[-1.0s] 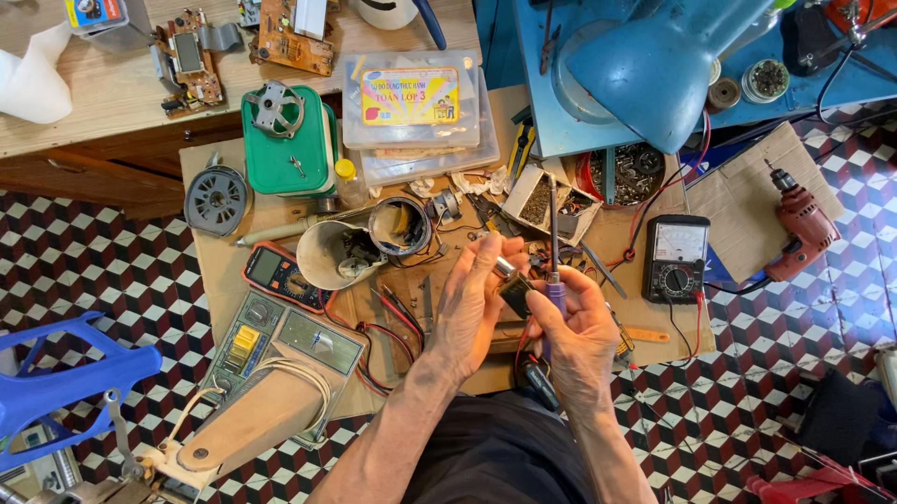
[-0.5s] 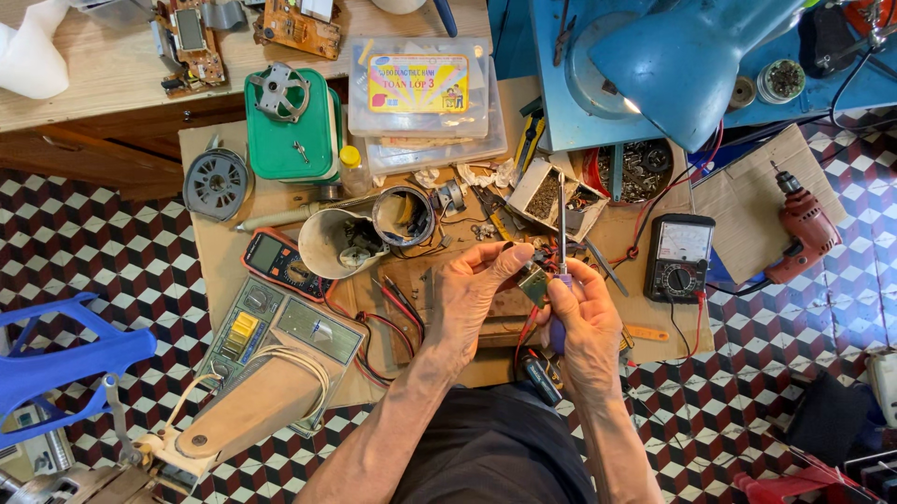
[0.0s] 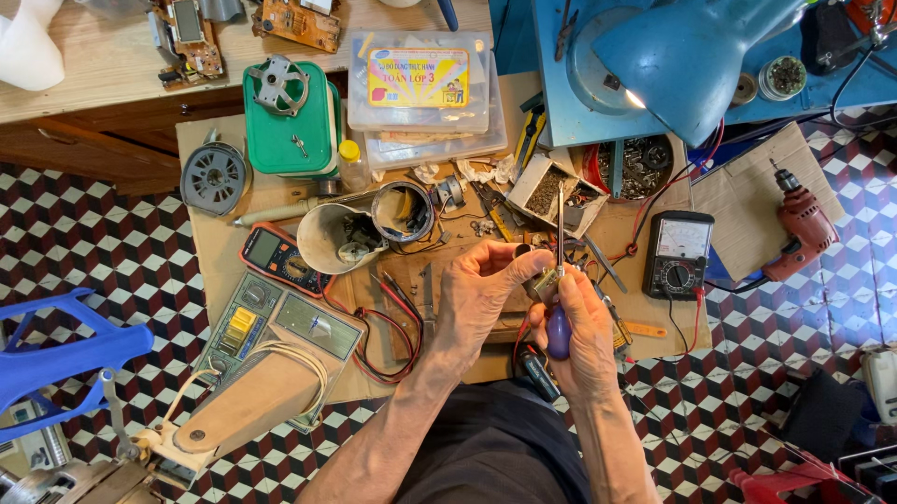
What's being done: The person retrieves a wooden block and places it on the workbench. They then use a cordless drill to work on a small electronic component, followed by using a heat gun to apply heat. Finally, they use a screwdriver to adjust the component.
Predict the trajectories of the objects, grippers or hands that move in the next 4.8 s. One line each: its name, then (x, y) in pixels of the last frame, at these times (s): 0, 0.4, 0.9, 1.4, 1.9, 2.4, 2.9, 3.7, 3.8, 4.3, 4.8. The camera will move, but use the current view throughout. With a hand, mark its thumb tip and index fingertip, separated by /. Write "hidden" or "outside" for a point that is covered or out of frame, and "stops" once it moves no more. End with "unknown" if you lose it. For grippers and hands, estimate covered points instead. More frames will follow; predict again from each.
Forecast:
purple-handled screwdriver: (561, 269) (584, 264) (556, 271) (580, 352) (558, 348) (532, 344) (505, 357) (504, 353) stops
small metal bracket with silver cylinder: (541, 279) (547, 286) (537, 283) (509, 274) (507, 277) (487, 286) (464, 279) stops
left hand: (538, 264)/(532, 256) (519, 272)/(538, 262) (508, 267)/(533, 256) (491, 262)/(502, 246) (480, 260)/(495, 246) (463, 249)/(492, 243) (436, 241)/(470, 252) (425, 244)/(460, 257) stops
right hand: (572, 280)/(551, 267) (572, 286)/(578, 261) (540, 301)/(566, 282) (587, 383)/(589, 357) (570, 382)/(569, 361) (540, 371)/(540, 348) (507, 388)/(510, 363) (510, 380)/(514, 355) stops

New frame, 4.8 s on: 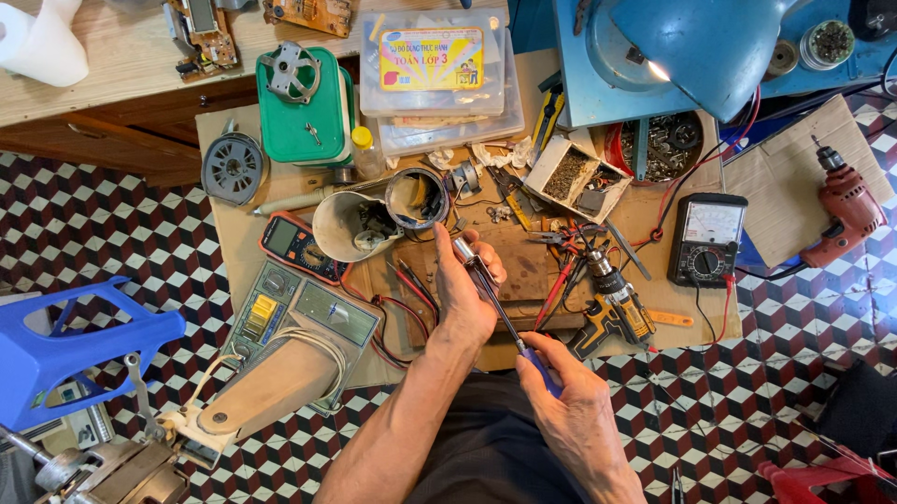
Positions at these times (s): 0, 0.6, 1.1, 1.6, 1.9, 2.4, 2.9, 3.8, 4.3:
purple-handled screwdriver: (516, 336) (516, 333) (505, 332) (499, 331) (506, 336) (516, 327) (550, 327) (548, 331) (563, 347)
small metal bracket with silver cylinder: (472, 265) (473, 262) (467, 260) (454, 257) (459, 258) (477, 252) (516, 262) (509, 262) (500, 258)
left hand: (435, 227)/(472, 238) (434, 223)/(471, 239) (432, 219)/(467, 238) (426, 219)/(457, 240) (430, 218)/(459, 240) (443, 218)/(479, 230) (484, 225)/(507, 223) (487, 231)/(505, 238) (478, 226)/(502, 238)
right hand: (521, 365)/(526, 338) (524, 363)/(529, 329) (508, 357)/(513, 324) (500, 357)/(503, 332) (516, 351)/(507, 337) (533, 339)/(516, 330) (569, 343)/(543, 334) (577, 338)/(540, 338) (565, 375)/(557, 365)

